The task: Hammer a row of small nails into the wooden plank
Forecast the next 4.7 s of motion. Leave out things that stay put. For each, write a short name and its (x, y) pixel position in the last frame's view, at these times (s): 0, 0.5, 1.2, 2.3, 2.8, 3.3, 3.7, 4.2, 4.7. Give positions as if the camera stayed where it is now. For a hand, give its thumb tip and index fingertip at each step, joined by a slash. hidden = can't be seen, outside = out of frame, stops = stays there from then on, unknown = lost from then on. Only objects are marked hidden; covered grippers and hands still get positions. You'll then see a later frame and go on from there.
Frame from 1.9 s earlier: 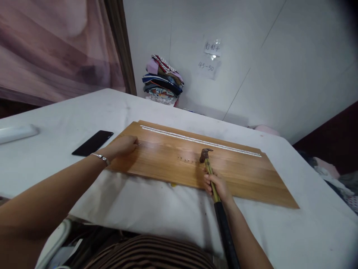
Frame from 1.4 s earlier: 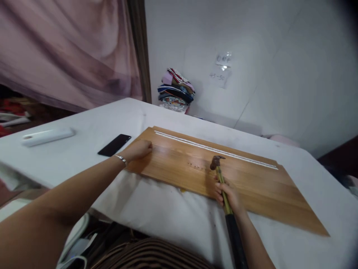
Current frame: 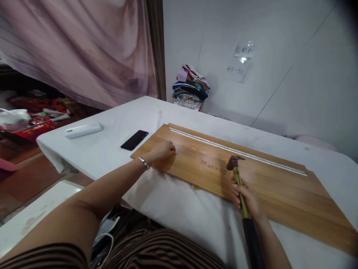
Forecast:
left hand: (175, 152)/(174, 153) (176, 151)/(176, 154) (172, 149)/(174, 150) (173, 148)/(174, 149) (175, 148)/(176, 151) (175, 147)/(176, 148) (178, 148)/(180, 147) (181, 149)/(180, 151) (178, 149)/(178, 151)

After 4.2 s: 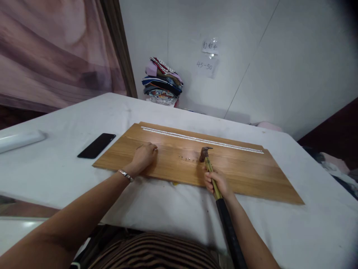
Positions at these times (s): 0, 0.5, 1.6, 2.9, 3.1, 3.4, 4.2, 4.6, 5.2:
left hand: (155, 150)/(156, 151) (152, 150)/(153, 152) (145, 153)/(150, 155) unknown

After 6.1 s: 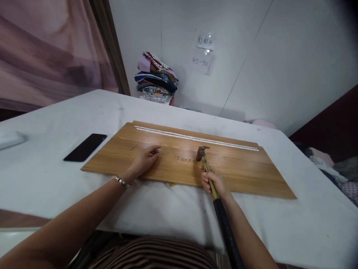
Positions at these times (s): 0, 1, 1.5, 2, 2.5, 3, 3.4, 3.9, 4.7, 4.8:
left hand: (159, 154)/(161, 149) (160, 156)/(160, 156) (159, 155)/(159, 157) (161, 155)/(161, 157) (159, 153)/(160, 154) (159, 154)/(161, 154) (159, 153)/(161, 150) (161, 155)/(161, 156) (161, 155)/(162, 154) (160, 155)/(162, 153)

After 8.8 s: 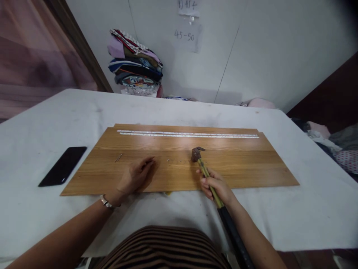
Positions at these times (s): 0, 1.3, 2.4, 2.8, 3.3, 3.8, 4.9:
small metal nail: (154, 157) (154, 164) (154, 161) (155, 161) (156, 164) (155, 163) (154, 161)
left hand: (153, 163)/(154, 159) (155, 166)/(155, 168) (155, 164)/(157, 164) stops

